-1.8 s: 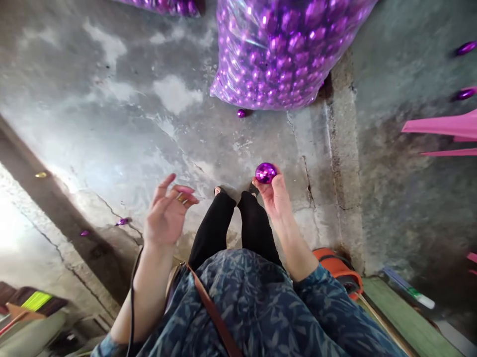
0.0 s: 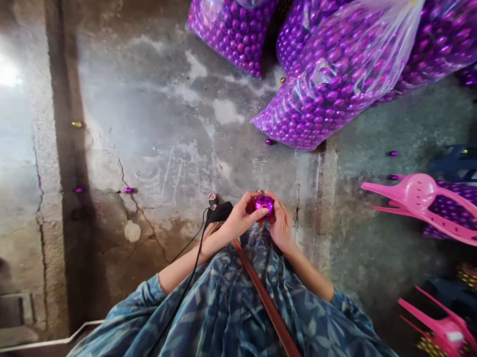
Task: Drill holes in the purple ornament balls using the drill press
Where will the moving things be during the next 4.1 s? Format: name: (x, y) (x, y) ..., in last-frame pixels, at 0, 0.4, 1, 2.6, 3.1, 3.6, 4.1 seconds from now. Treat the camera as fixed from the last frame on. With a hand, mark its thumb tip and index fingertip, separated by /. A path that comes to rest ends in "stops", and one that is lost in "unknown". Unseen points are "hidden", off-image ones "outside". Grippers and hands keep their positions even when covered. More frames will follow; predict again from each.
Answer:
shiny purple ornament ball: (264, 205) (209, 203) (194, 207) hidden (210, 125) (223, 113) (193, 119)
shiny purple ornament ball: (268, 142) (268, 142) (268, 142) hidden hidden hidden (196, 100)
left hand: (266, 208)/(262, 199) (188, 202)/(212, 189) (182, 209)/(203, 193) unknown
right hand: (274, 202)/(261, 193) (219, 200)/(213, 188) (195, 211)/(200, 192) unknown

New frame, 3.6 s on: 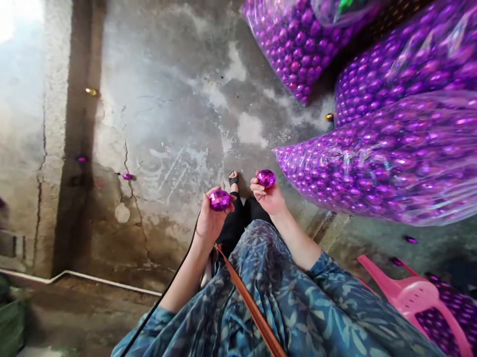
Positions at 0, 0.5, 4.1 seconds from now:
shiny purple ornament ball: (219, 200) (170, 224) outside
shiny purple ornament ball: hidden (203, 194) outside
left hand: (207, 191)/(220, 189) (156, 205)/(172, 200) outside

